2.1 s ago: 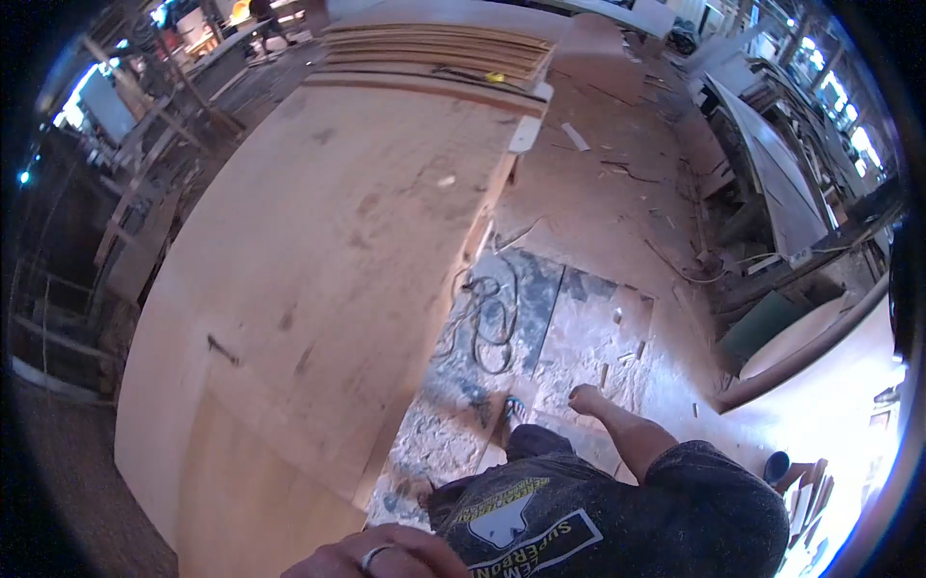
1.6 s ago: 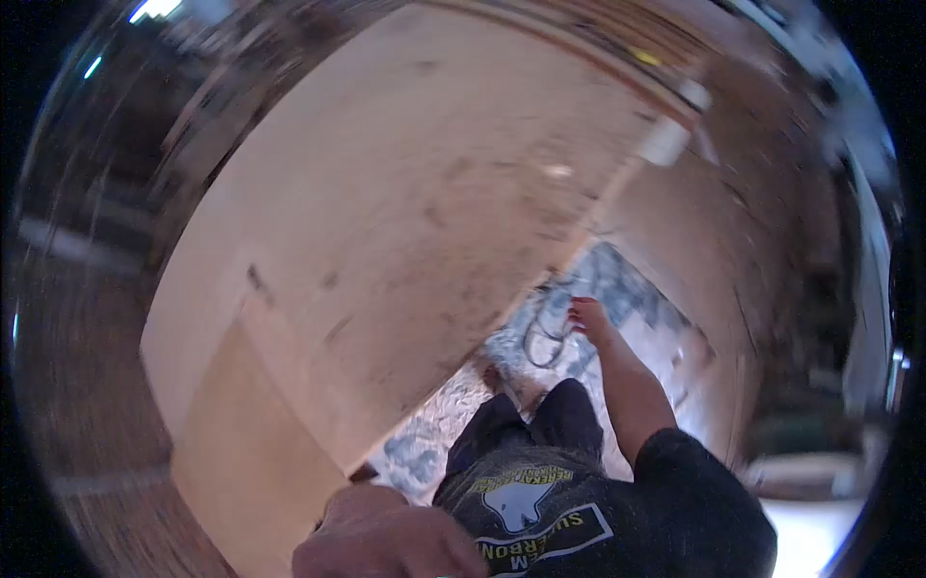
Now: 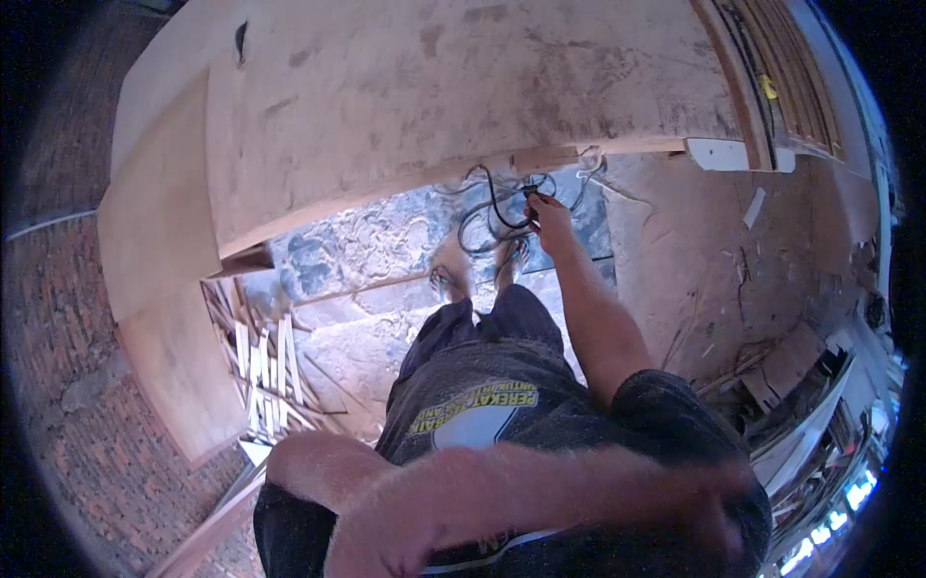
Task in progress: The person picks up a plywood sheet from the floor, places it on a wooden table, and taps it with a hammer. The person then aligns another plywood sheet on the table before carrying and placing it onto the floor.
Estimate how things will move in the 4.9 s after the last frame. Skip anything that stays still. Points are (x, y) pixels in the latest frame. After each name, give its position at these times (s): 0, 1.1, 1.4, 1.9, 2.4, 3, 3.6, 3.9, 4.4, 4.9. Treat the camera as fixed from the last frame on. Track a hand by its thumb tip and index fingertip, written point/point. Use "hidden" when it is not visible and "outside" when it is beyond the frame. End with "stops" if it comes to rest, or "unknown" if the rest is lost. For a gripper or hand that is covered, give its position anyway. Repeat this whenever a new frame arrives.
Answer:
reddish-brown plywood sheet: (839, 87) (839, 87) hidden hidden hidden (870, 202) (784, 164) (706, 167) (648, 136) (629, 128)
left hand: outside/(694, 491) (475, 311)/(460, 312) (564, 281)/(544, 283) (680, 203)/(654, 198) (779, 50)/(775, 76) (809, 145)/(803, 142) (687, 274)/(671, 244) (573, 341)/(553, 311) (531, 287)/(522, 269) (521, 263)/(518, 251)
right hand: (531, 196)/(529, 194) (796, 202)/(794, 198) (851, 159)/(846, 162) (852, 187)/(847, 187) (812, 347)/(809, 336) (809, 383)/(804, 378) (831, 287)/(827, 277) (792, 242)/(789, 240) (759, 210)/(760, 210) (750, 206)/(752, 211)

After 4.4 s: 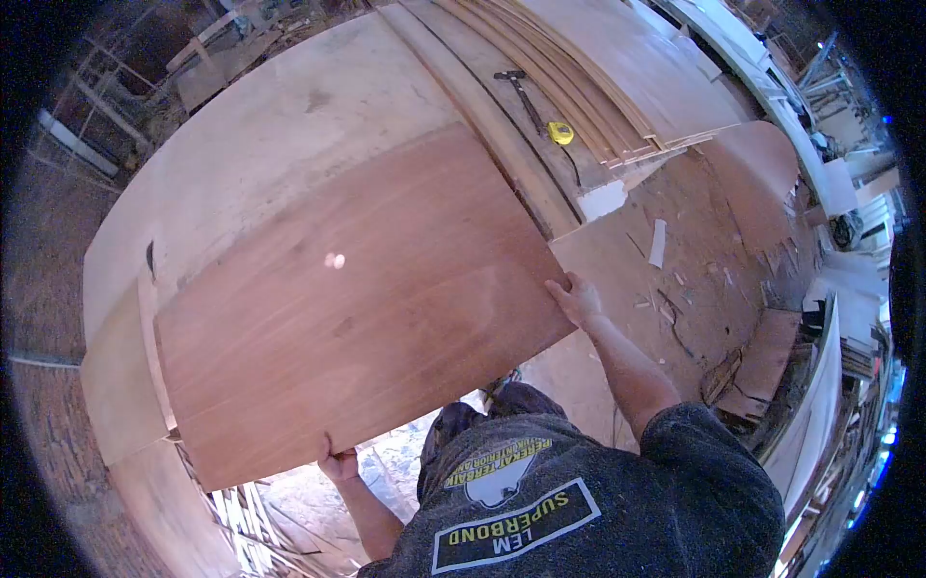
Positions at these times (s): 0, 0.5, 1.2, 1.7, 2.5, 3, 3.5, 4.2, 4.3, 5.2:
reddish-brown plywood sheet: (362, 296) (350, 295) (335, 293) (313, 302) (254, 300) (246, 288) (284, 264) (299, 265) (297, 265) (242, 257)
left hand: (322, 438)/(322, 425) (321, 421)/(323, 411) (278, 463)/(300, 453) (232, 439)/(241, 427) (234, 417)/(237, 412) (230, 401)/(237, 397) (228, 401)/(241, 411) (246, 420)/(221, 381) (244, 420)/(220, 382) (227, 379)/(207, 346)
right hand: (550, 286)/(565, 280) (541, 287)/(558, 286) (540, 277)/(565, 269) (412, 379)/(384, 359) (410, 353)/(381, 325) (409, 338)/(377, 308) (400, 322)/(379, 298) (393, 356)/(377, 295) (386, 356)/(371, 293) (387, 283)/(369, 248)

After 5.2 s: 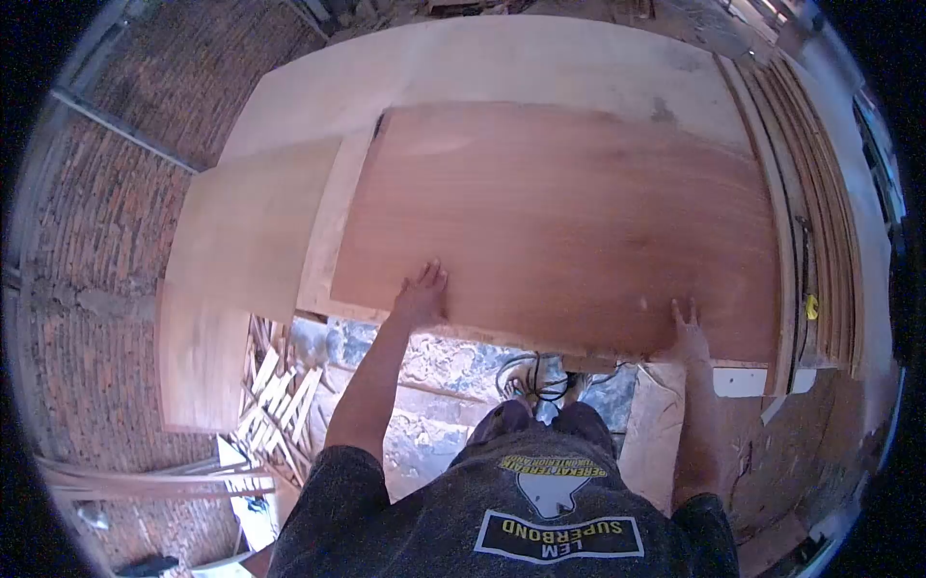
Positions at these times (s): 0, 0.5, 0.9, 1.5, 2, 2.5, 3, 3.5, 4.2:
reddish-brown plywood sheet: (564, 217) (578, 225) (566, 203) (543, 195) (532, 189) (538, 165) (557, 145) (585, 134) (550, 110)
left hand: (447, 320)/(443, 270) (453, 300)/(449, 243) (452, 298)/(451, 241) (439, 303)/(439, 250) (416, 293)/(417, 249) (424, 267)/(427, 227) (432, 231)/(439, 197) (427, 219)/(440, 185) (442, 190)/(445, 169)
right hand: (669, 336)/(675, 297) (664, 329)/(676, 269) (662, 322)/(674, 265) (649, 331)/(677, 272) (680, 314)/(685, 276) (663, 303)/(680, 249) (666, 239)/(687, 226) (654, 241)/(670, 190) (669, 188)/(680, 175)

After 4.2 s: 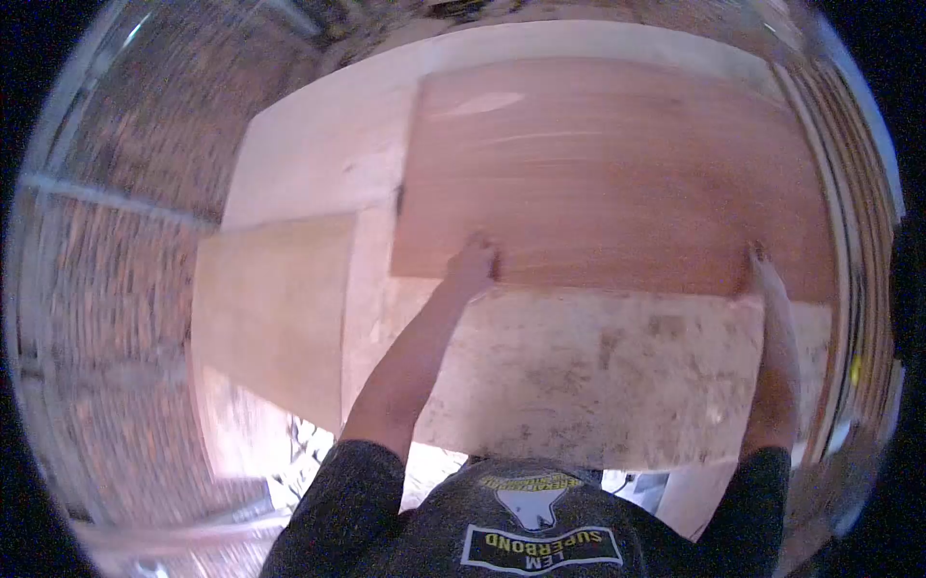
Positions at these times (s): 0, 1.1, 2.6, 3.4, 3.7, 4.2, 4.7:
reddish-brown plywood sheet: (622, 166) (598, 130) (616, 111) (612, 95) (634, 108) (643, 194) (379, 337)
left hand: (493, 278)/(495, 249) (499, 227)/(499, 184) (543, 199)/(545, 174) (562, 177)/(537, 172) (589, 141)/(594, 143) (573, 273)/(569, 278) (363, 498)/(367, 487)

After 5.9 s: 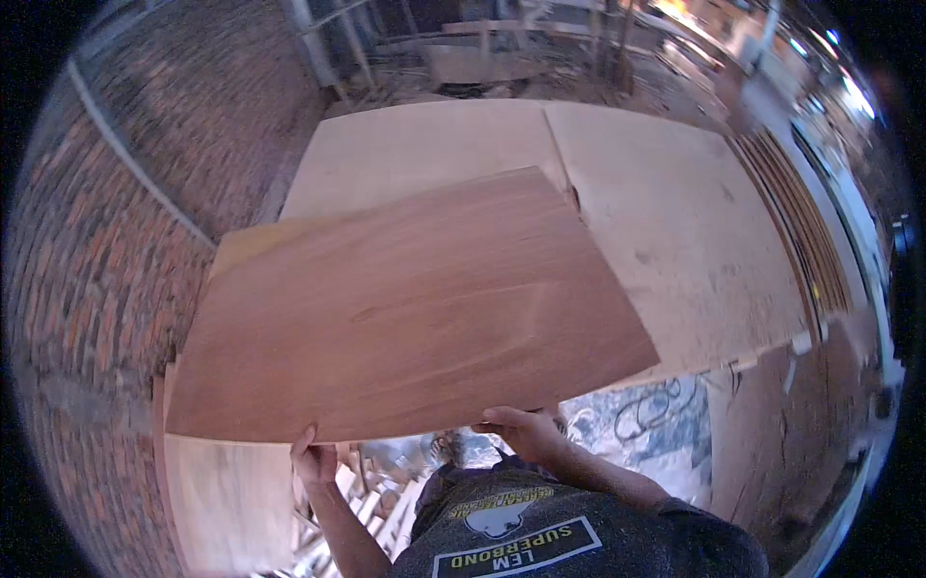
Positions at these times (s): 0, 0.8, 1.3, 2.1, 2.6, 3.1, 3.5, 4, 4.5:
reddish-brown plywood sheet: (398, 311) (379, 305) (344, 312) (287, 314) (305, 298) (321, 304) (315, 300) stops
left hand: (310, 431)/(305, 407) (300, 411)/(308, 426) (282, 391)/(289, 391) (193, 398)/(177, 375) (197, 363)/(197, 373) (200, 378)/(194, 368) (201, 391)/(192, 374) (204, 395)/(193, 377) (194, 373)/(192, 374)
right hand: (490, 416)/(484, 396) (479, 444)/(488, 442) (540, 429)/(551, 395) (580, 403)/(589, 401) (559, 406)/(567, 408) stops

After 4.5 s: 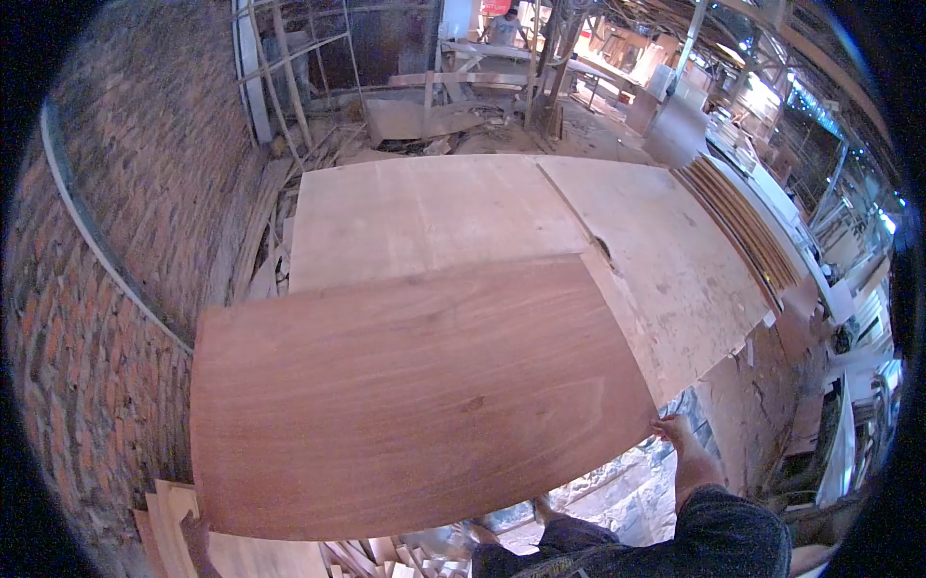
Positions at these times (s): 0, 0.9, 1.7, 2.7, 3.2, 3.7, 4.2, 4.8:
reddish-brown plywood sheet: (420, 393) (428, 399) (421, 402) (524, 450) (489, 438) (607, 436) (765, 437) (854, 442)
left hand: (203, 513)/(196, 512) (201, 502)/(191, 498) (348, 559)/(370, 541) outside/(423, 560) (424, 567)/(428, 560) (473, 514)/(465, 500) (676, 468)/(661, 455) (783, 446)/(779, 446)
right hand: (651, 420)/(656, 425) (651, 423)/(657, 420) (652, 437)/(647, 442) (673, 415)/(675, 412) (529, 326)/(540, 314) (695, 364)/(712, 357) (830, 445)/(832, 444) unknown

